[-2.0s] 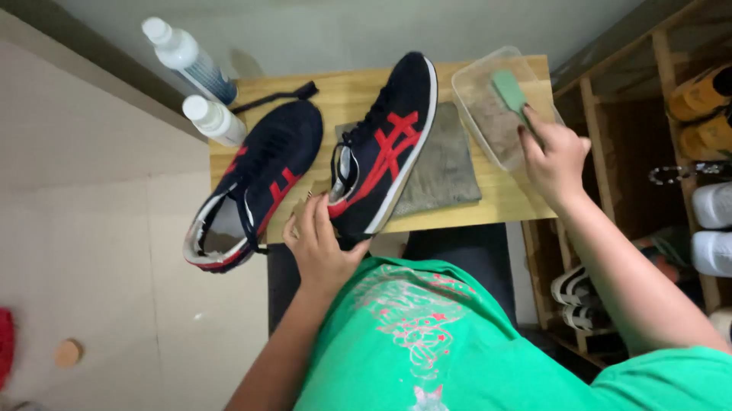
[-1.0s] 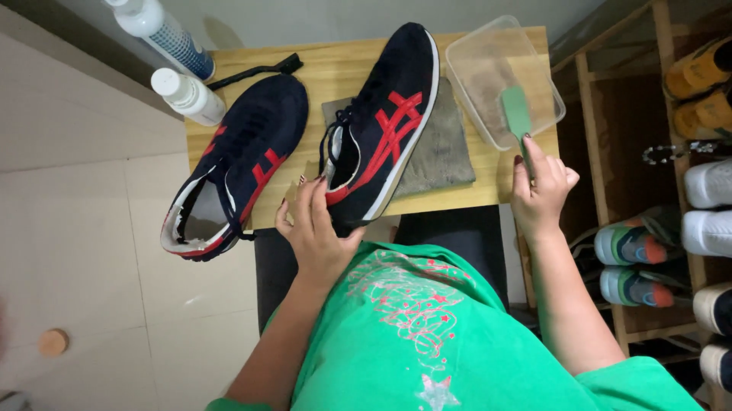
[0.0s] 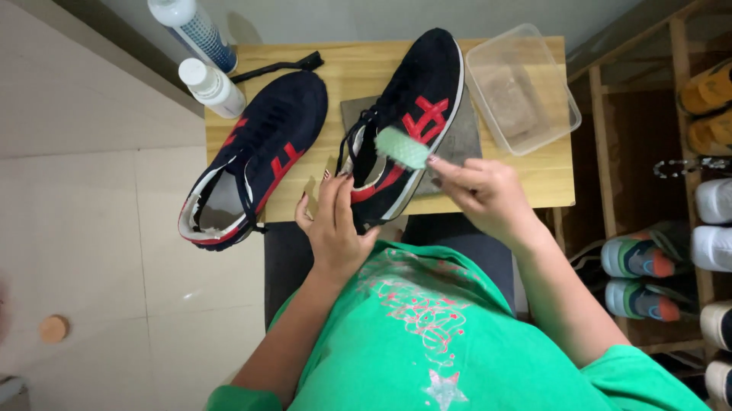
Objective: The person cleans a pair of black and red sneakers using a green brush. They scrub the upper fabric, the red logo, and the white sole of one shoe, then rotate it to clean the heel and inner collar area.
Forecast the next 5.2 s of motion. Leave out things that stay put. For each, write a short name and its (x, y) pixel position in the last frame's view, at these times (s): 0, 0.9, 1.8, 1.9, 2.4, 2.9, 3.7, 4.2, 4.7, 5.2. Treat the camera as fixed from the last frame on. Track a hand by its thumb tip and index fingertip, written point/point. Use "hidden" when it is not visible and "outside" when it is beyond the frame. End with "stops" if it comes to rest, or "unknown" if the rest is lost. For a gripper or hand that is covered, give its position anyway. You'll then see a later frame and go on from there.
black and red sneaker: (406, 128) (402, 124) (397, 120) stops
green scrub brush: (414, 154) (437, 131) (401, 174) (407, 170) (429, 135) (414, 153) (406, 166) (403, 167) (423, 145) (414, 156)
left hand: (374, 221)/(352, 181) (375, 217)/(338, 175) (379, 214)/(335, 174) (379, 213)/(334, 171) (386, 208)/(334, 169) (385, 212)/(339, 170) (383, 211)/(337, 180) stops
right hand: (443, 181)/(430, 168) (459, 164)/(452, 144) (428, 194)/(417, 185) (432, 188)/(420, 175) (443, 172)/(447, 137) (441, 170)/(437, 175) (430, 183)/(431, 183) (427, 182)/(427, 181) (447, 160)/(447, 159) (439, 168)/(438, 170)

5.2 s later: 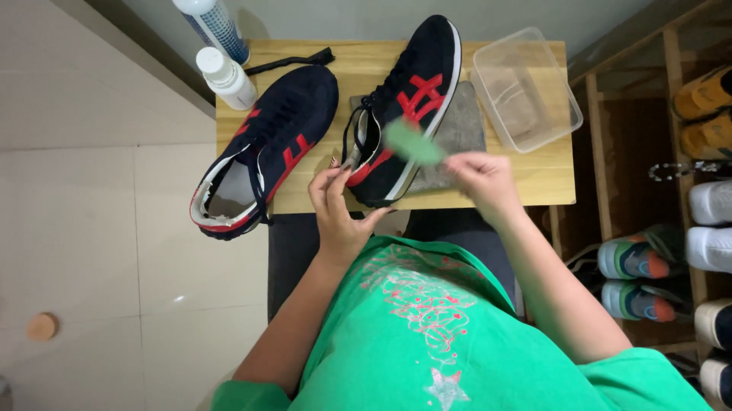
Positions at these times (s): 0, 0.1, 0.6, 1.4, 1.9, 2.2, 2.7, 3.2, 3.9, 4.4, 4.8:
green scrub brush: (423, 150) (411, 170) (418, 161) (411, 174) (410, 165) (407, 177) (396, 178) (428, 141) (405, 176) (400, 184) (419, 151)
right hand: (448, 162)/(447, 164) (433, 180)/(434, 179) (443, 172)/(443, 170) (434, 181)/(436, 178) (432, 181)/(433, 182) (428, 184)/(431, 179) (418, 183)/(422, 181) (449, 155)/(449, 158) (424, 182)/(428, 183) (418, 190)/(421, 189) (441, 165)/(439, 169)

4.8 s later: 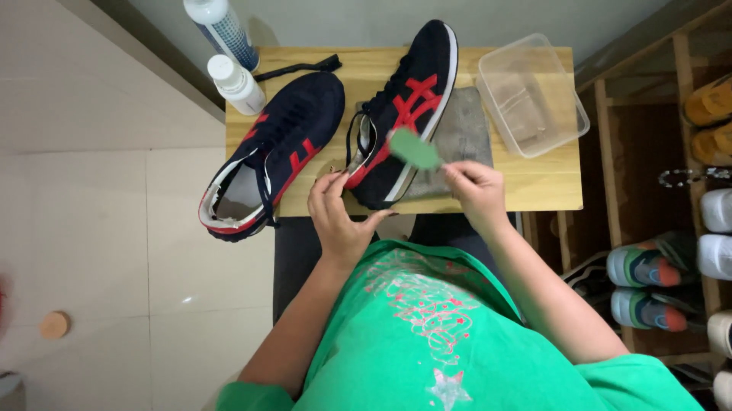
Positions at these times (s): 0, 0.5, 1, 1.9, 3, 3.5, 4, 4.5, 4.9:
green scrub brush: (423, 155) (415, 168) (409, 183) (420, 173) (399, 200) (427, 158) (435, 140) (446, 118) (439, 132)
right hand: (445, 170)/(443, 174) (435, 178)/(438, 180) (429, 189)/(430, 190) (435, 184)/(437, 184) (417, 199)/(416, 194) (441, 162)/(441, 158) (449, 146)/(448, 139) (462, 138)/(457, 134) (451, 139)/(447, 138)

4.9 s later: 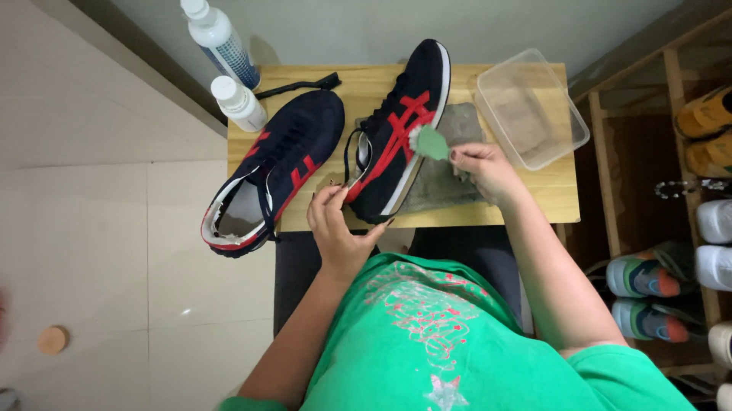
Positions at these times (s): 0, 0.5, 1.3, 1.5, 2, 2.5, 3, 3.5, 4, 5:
green scrub brush: (437, 147) (425, 174) (445, 134) (429, 167) (397, 224) (449, 139) (449, 125) (413, 206) (459, 100) (441, 141)
right hand: (449, 154)/(445, 153) (441, 188)/(438, 185) (460, 147)/(457, 147) (441, 182)/(437, 180) (412, 232)/(411, 230) (465, 154)/(464, 150) (460, 152)/(454, 153) (430, 218)/(428, 214) (479, 111)/(477, 113) (462, 150)/(459, 152)

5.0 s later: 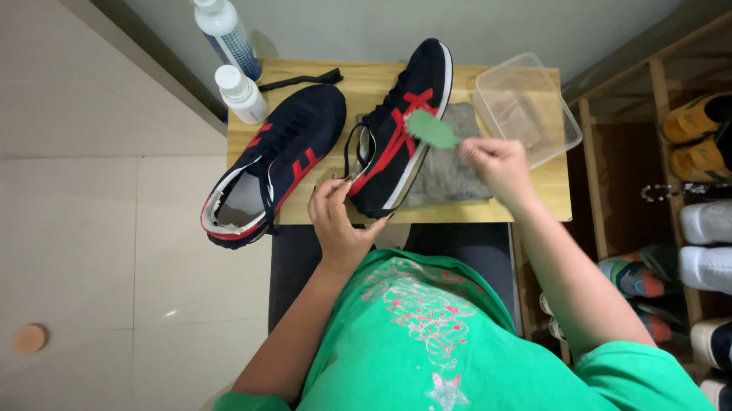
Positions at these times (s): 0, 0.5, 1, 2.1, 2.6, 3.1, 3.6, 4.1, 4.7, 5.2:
black and red sneaker: (403, 129) (404, 129) (405, 129) (405, 129) (405, 129) (406, 131) (405, 132) (407, 132) (417, 128) (415, 114)
green scrub brush: (441, 135) (440, 137) (417, 182) (422, 160) (427, 162) (444, 131) (457, 92) (459, 92) (492, 121) (542, 111)
left hand: (386, 216)/(349, 183) (387, 214)/(351, 185) (385, 217)/(352, 185) (386, 218)/(352, 185) (387, 217)/(351, 185) (388, 215)/(352, 186) (388, 219)/(355, 187) (389, 217)/(358, 187) (399, 223)/(400, 200) (422, 201)/(427, 184)
right hand: (462, 144)/(459, 147) (458, 164)/(455, 156) (440, 181)/(439, 176) (449, 157)/(451, 163) (451, 175)/(446, 187) (468, 143)/(469, 144) (479, 93)/(482, 90) (479, 97)/(482, 100) (517, 134)/(516, 132) (563, 123)/(559, 118)

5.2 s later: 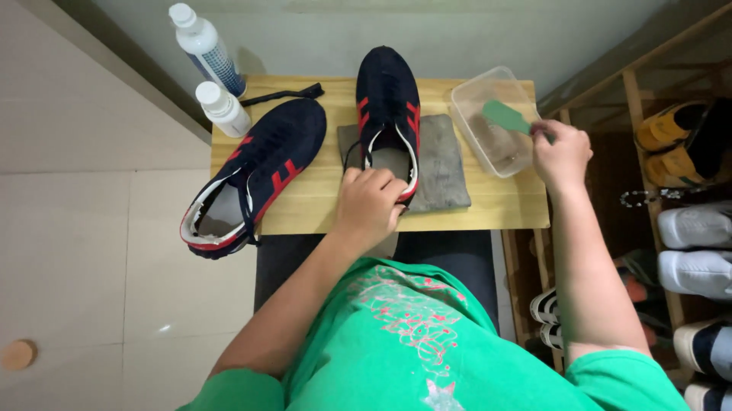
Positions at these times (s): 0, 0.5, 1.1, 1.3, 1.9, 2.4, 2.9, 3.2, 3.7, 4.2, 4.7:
black and red sneaker: (388, 126) (391, 124) (391, 127) (391, 122) (415, 111) (398, 189) (393, 187) (394, 184) (395, 184) (370, 193) (371, 189)
green scrub brush: (515, 121) (492, 116) (492, 117) (518, 110) (506, 170) (512, 176) (492, 190) (491, 193) (492, 185) (464, 174) (544, 125)
left hand: (398, 210)/(401, 193) (399, 203)/(402, 186) (397, 194)/(397, 188) (405, 206)/(393, 199) (462, 145)/(452, 139) (498, 217)/(485, 180) (476, 192)/(465, 165) (474, 190)/(461, 160) (426, 210)/(422, 185) (408, 202)/(407, 199) (406, 208)/(405, 196)
right hand: (535, 133)/(531, 128) (506, 132)/(501, 120) (513, 136)/(504, 122) (526, 133)/(529, 113) (512, 214)/(512, 188) (518, 217)/(518, 195) (500, 223)/(503, 204) (497, 226)/(499, 207) (496, 216)/(498, 198) (473, 204)/(470, 185) (530, 152)/(545, 169)

